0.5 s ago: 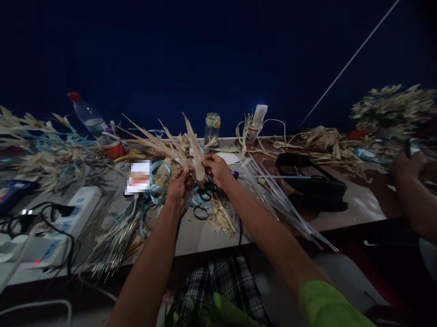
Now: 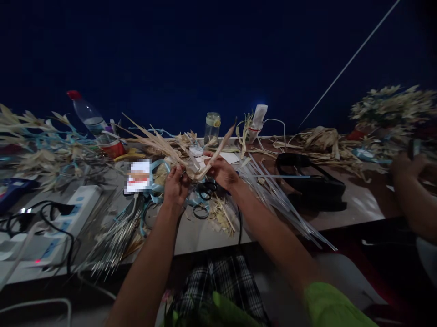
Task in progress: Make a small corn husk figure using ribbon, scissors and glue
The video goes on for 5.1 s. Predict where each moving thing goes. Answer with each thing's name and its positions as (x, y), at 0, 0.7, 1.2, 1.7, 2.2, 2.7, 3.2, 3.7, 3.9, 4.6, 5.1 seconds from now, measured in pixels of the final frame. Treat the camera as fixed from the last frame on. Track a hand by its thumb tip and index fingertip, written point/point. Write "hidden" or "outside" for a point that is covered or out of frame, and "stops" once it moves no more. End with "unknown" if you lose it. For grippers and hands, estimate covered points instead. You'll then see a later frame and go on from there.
dried corn husk: (193, 169) (180, 157) (180, 153) (177, 162) (189, 164) (194, 166) (196, 166) (200, 168) (199, 164) (201, 169) (203, 168)
thin corn husk strip: hidden (229, 155) (252, 142) hidden hidden hidden hidden hidden hidden hidden hidden
left hand: (183, 166)/(182, 168) (182, 165)/(183, 170) (183, 166)/(184, 169) (182, 166)/(183, 167) (193, 168)/(192, 170) (190, 168)/(188, 170) (196, 170)/(195, 172) (196, 170)/(196, 172) (197, 171)/(196, 172) (200, 172)/(198, 174) (200, 172)/(199, 174)
right hand: (209, 164)/(207, 156) (216, 153)/(213, 155) (243, 134)/(237, 136) unknown

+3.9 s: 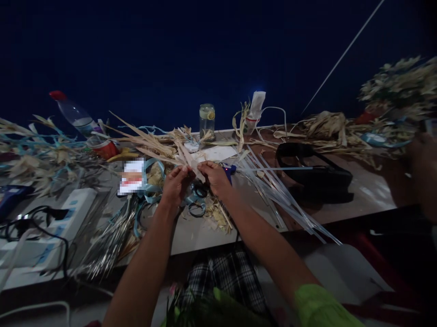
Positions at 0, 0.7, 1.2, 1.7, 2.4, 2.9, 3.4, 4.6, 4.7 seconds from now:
dried corn husk: (190, 162) (192, 166) (195, 166) (189, 166) (186, 164) (185, 164) (176, 159) (187, 163) (187, 163)
black-handled scissors: (200, 188) (200, 188) (200, 188) (200, 188) (198, 185) (200, 183) (210, 168) (205, 171) (205, 171)
left hand: (188, 168)/(188, 170) (192, 169)/(191, 171) (192, 169)/(193, 171) (185, 166)/(185, 169) (180, 166)/(181, 167) (178, 165)/(178, 166) (172, 164)/(173, 165) (184, 169)/(185, 169) (184, 170)/(185, 170)
right hand: (198, 165)/(200, 168) (203, 166)/(207, 166) (207, 158)/(212, 162) (199, 170)/(200, 172) (198, 191)/(200, 181) (205, 185)/(203, 179) (211, 166)/(206, 165) (208, 174)/(203, 172) (209, 174)/(204, 173)

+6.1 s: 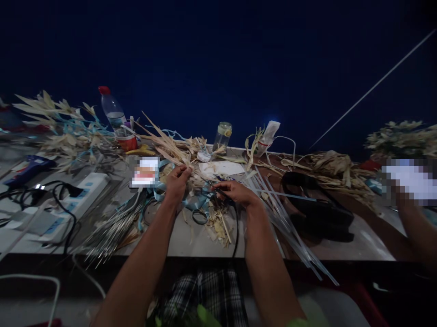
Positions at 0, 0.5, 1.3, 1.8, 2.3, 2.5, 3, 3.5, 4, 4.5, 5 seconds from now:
dried corn husk: (192, 168) (189, 167) (194, 168) (192, 171) (198, 172) (200, 173) (200, 172) (198, 173) (193, 172) stops
black-handled scissors: (213, 185) (211, 185) (204, 184) (204, 184) (204, 184) hidden hidden hidden hidden (197, 191) (201, 180)
right hand: (216, 195)/(210, 190) (215, 193)/(209, 188) (206, 191)/(205, 177) (220, 171)/(216, 182) (223, 166)/(212, 180) (204, 180)/(205, 185) (204, 180)/(205, 184) (203, 183)/(205, 187) (204, 181)/(203, 183) (192, 190)/(197, 178) (201, 182)/(203, 178)

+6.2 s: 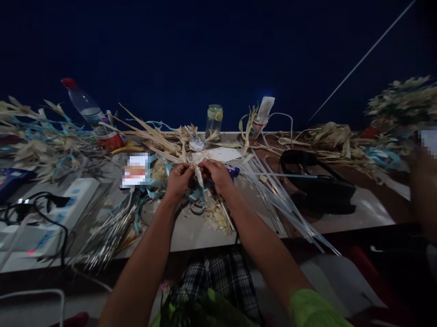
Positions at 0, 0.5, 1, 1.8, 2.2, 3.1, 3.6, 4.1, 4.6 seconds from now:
dried corn husk: (197, 170) (193, 166) (192, 169) (187, 166) (185, 165) (183, 164) (179, 165) (176, 164) (176, 164)
black-handled scissors: hidden hidden hidden (196, 183) (202, 172) (201, 172) (201, 178) stops
left hand: (196, 167)/(194, 168) (191, 165)/(188, 166) (191, 165)/(187, 166) (183, 163)/(180, 164) (181, 163)/(178, 163) (176, 161)/(175, 163) (174, 163)/(173, 164) stops
right hand: (202, 159)/(199, 166) (198, 169)/(200, 173) (199, 166)/(199, 173) (194, 180)/(197, 172) (200, 170)/(204, 168) (196, 181)/(193, 171) (198, 187)/(195, 179) (197, 188)/(194, 182) (195, 188)/(191, 183)

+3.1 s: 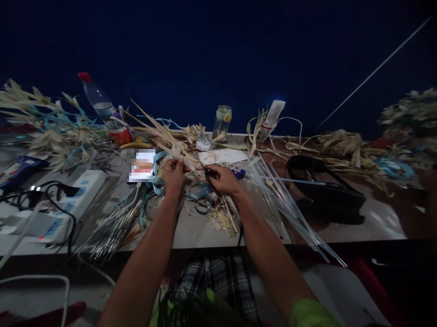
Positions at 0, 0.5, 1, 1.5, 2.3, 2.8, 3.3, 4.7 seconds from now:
dried corn husk: (190, 163) (186, 163) (183, 162) (183, 162) (181, 161) (180, 161) (182, 162) (185, 163)
black-handled scissors: (208, 172) (206, 178) stops
right hand: (202, 180)/(200, 170) (204, 186)/(201, 178) (203, 187)/(200, 181) (201, 186)/(197, 182) (201, 187)/(197, 182) (202, 187)/(196, 182) (200, 187)/(196, 180) (202, 183)/(199, 180)

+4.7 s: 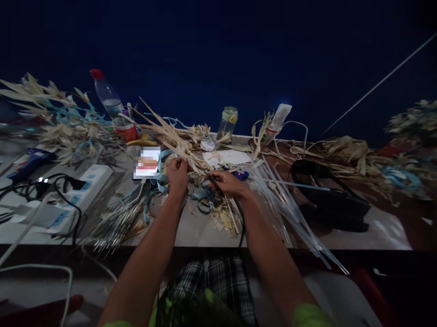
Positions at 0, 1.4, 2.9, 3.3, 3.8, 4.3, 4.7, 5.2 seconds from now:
dried corn husk: (190, 162) (200, 162) (216, 162) stops
left hand: (187, 158)/(186, 160) (198, 159)/(195, 160) (208, 165)/(208, 163) (211, 167)/(207, 164) (214, 171)/(212, 167) (215, 171)/(210, 169) (213, 170)/(208, 168) (212, 169)/(208, 167)
right hand: (206, 183)/(204, 179) (206, 183)/(210, 168) unknown

